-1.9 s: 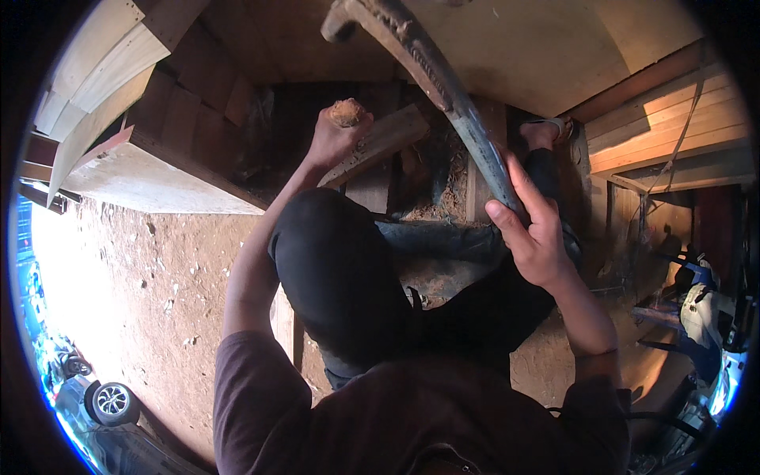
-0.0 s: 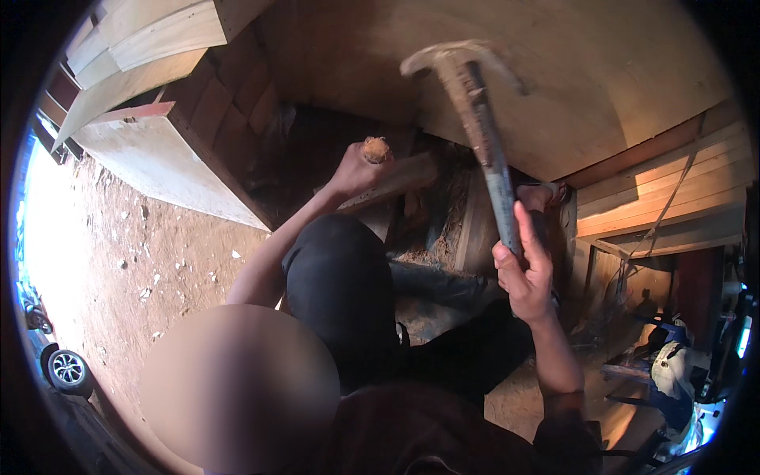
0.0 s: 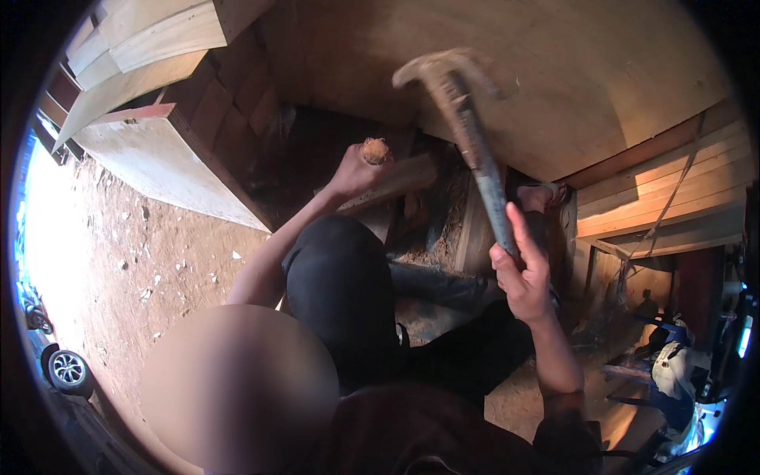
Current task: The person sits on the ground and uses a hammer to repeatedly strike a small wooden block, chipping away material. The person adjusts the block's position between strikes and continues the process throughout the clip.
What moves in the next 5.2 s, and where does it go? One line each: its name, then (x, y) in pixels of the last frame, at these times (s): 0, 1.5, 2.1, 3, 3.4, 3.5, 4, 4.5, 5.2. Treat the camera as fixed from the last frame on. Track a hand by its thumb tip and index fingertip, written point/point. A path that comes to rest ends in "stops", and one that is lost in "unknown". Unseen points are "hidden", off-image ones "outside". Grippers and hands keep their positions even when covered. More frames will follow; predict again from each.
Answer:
claw hammer with blue handle: (480, 154) (464, 170) (467, 157) (429, 187) (430, 186) (443, 179) (430, 189) (496, 152) (423, 194)
left hand: (389, 162)/(385, 161) (382, 156)/(378, 156) (381, 157)/(377, 157) (390, 156)/(390, 144) (386, 154)/(384, 151) (385, 156)/(381, 155) (391, 155)/(387, 149) (387, 156)/(380, 157) (390, 157)/(385, 144)
right hand: (494, 251)/(502, 207) (485, 253)/(494, 207) (483, 248)/(495, 198) (464, 249)/(463, 205) (465, 249)/(466, 205) (473, 246)/(478, 202) (465, 251)/(463, 212) (502, 243)/(516, 195) (454, 252)/(454, 210)

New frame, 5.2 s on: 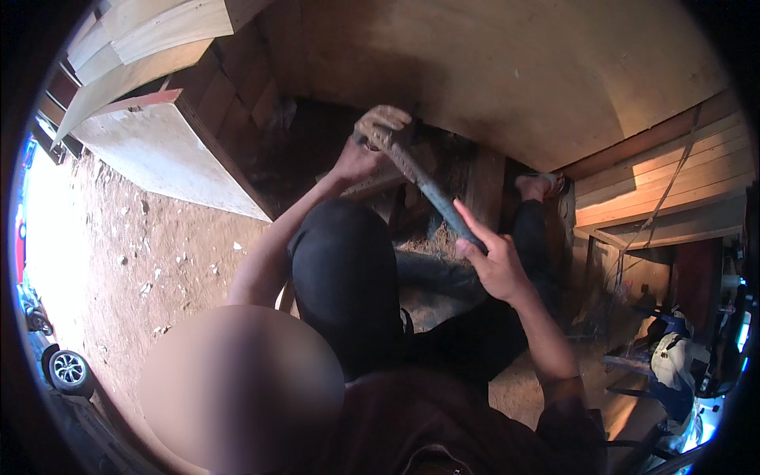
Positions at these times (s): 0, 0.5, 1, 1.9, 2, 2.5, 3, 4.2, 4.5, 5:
claw hammer with blue handle: (426, 184) (436, 186) (480, 166) (485, 228) stops
chisel with wooden handle: (365, 145) (375, 144) (368, 143) (352, 146) (365, 152) (326, 169) (320, 175) (275, 210) (285, 216) (300, 216)
left hand: (392, 149)/(388, 136) (390, 148)/(385, 141) (384, 152)/(380, 148) (369, 150)/(350, 137) (371, 158)/(358, 144) (330, 179)/(312, 167) (327, 184)/(312, 172) (277, 234)/(264, 235) (272, 262)/(263, 264) (278, 273)/(269, 273)
right hand: (458, 240)/(457, 199) (465, 239)/(472, 199) (497, 225)/(514, 192) (446, 183)/(464, 161) (418, 152)/(426, 134) (395, 151)/(401, 155) (398, 151)/(401, 153) (387, 173)/(389, 161) (375, 187)/(370, 175) (375, 188)/(371, 175)

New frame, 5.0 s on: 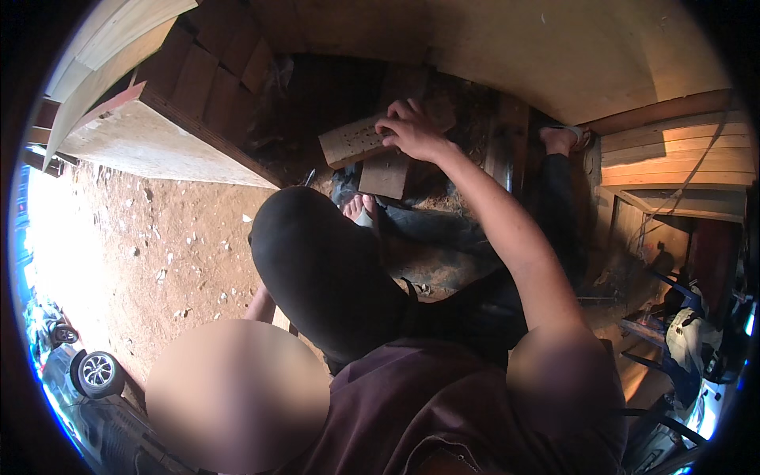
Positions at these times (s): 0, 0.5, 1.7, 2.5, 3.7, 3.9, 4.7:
claw hammer with blue handle: (508, 183) (508, 183) (508, 183) (508, 183) (508, 183) (510, 200) (497, 179)
chisel with wooden handle: (309, 180) (310, 181) (313, 183) (302, 186) (281, 163) (264, 159) (337, 100)
left hand: (290, 243)/(281, 244) (293, 246)/(284, 245) (295, 243)/(288, 240) (361, 167)/(355, 151) (331, 142)/(327, 128) (304, 142)/(301, 128) (347, 97)/(349, 71)
right hand: (387, 144)/(382, 131) (395, 144)/(388, 129) (386, 132)/(393, 120) (388, 132)/(393, 127) (571, 116)/(564, 108) (510, 156)/(514, 151) (493, 200)/(506, 186)

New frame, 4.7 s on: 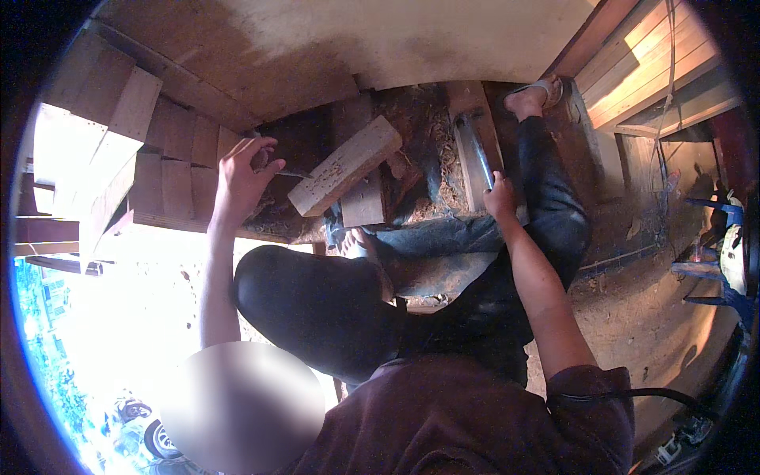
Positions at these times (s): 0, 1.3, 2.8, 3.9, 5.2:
claw hammer with blue handle: (486, 166) (485, 167) (485, 166) (496, 152) (412, 161)
chisel with wooden handle: (272, 167) (279, 177) (283, 178) (280, 175) (299, 172)
left hand: (279, 161)/(271, 140) (287, 172)/(280, 152) (292, 175)/(286, 154) (295, 168)/(288, 167) (318, 171)/(313, 168)
right hand: (486, 189)/(496, 170) (489, 186)/(495, 169) (484, 184)/(495, 167) (494, 170)/(499, 170) (420, 204)/(429, 201)

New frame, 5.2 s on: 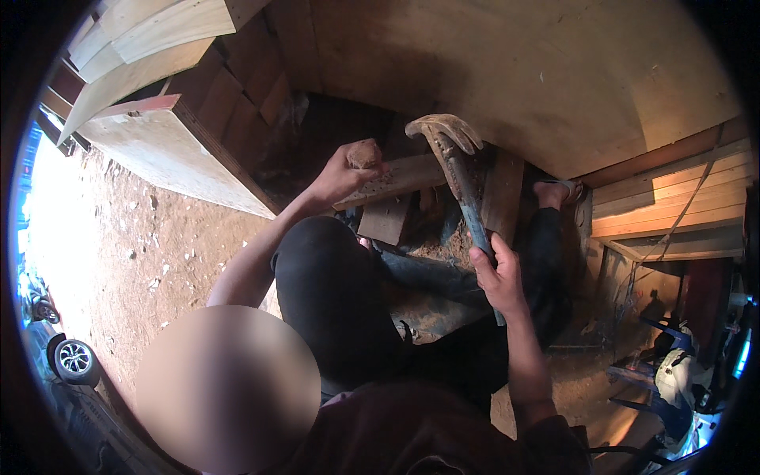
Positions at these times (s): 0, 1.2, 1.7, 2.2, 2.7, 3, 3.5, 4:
claw hammer with blue handle: (467, 207) (494, 245) (497, 247) (490, 247) (484, 250) (490, 253) (488, 257) (481, 248)
chisel with wooden handle: (362, 164) (325, 173) (385, 151) (384, 154) (396, 137) (425, 139) (431, 149) (443, 146)
small chipped wooden block: (392, 179) (403, 185) (459, 188) stops
left hand: (381, 173)/(377, 167) (375, 195)/(369, 162) (421, 196)/(422, 165) (420, 197)/(428, 160) (424, 113)/(417, 117) (445, 125)/(439, 125) (446, 140)/(446, 140) (461, 148)/(453, 148)
right hand: (471, 249)/(474, 249) (489, 248)/(485, 252) (490, 247)/(484, 253) (485, 246)/(478, 252) (479, 248)/(473, 254) (484, 252)/(478, 256) (478, 254)/(476, 261) (471, 244)/(472, 247)

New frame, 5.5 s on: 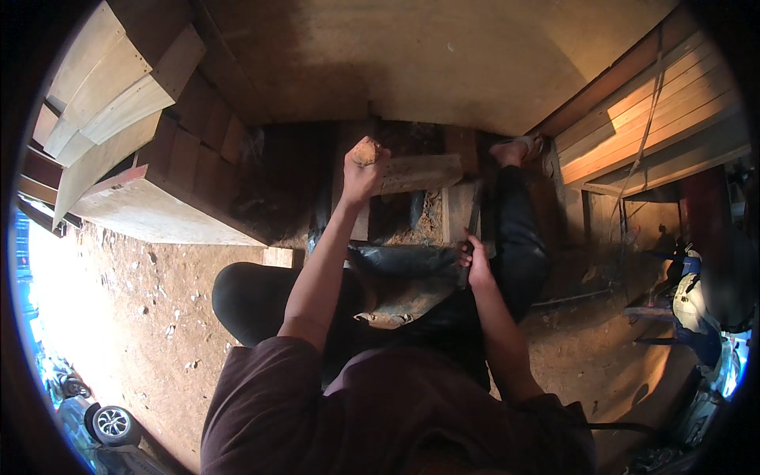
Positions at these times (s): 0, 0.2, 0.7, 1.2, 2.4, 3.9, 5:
claw hammer with blue handle: (473, 226) (472, 227) (471, 230) (483, 205) (448, 203) (478, 183) (490, 175)
chisel with wooden handle: (366, 160) (364, 158) (362, 160) (366, 149) (395, 152) stops
left hand: (388, 153)/(384, 156) (385, 151)/(379, 156) (385, 154)/(379, 157) (386, 146)/(379, 152) (408, 151)/(404, 150) (402, 152)/(397, 152) (404, 153)/(394, 146)
right hand: (468, 235)/(464, 230) (468, 235)/(462, 229) (466, 233)/(465, 237) (490, 252)/(490, 236) (476, 262)/(478, 235) (484, 246)/(486, 220) (488, 254)/(489, 225)

